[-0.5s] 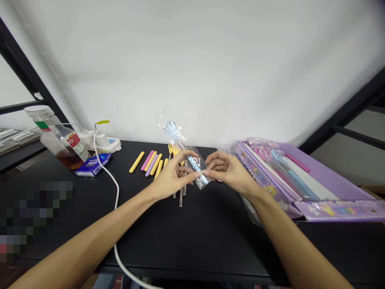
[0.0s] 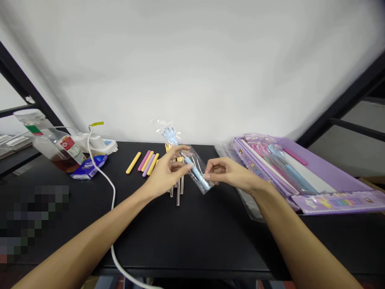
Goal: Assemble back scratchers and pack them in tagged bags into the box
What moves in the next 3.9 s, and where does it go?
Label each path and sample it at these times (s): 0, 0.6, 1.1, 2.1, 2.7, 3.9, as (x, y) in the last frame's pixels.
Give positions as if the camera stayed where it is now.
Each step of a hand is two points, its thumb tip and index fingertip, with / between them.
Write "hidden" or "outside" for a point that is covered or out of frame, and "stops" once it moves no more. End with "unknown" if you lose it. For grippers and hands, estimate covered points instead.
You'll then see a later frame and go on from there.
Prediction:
light blue back scratcher: (186, 158) (194, 196) (197, 213) (192, 227) stops
clear plastic bag: (184, 157) (198, 198) (200, 216) (196, 224) stops
small pink label tag: (216, 171) (216, 171) (210, 164) (199, 151) (200, 153) (198, 159)
left hand: (194, 166)/(191, 150) (187, 158)/(176, 149) (196, 172)/(188, 148) (202, 185)/(197, 148) (204, 187)/(195, 146) (204, 186)/(188, 143)
right hand: (201, 180)/(208, 178) (208, 191)/(212, 192) unknown

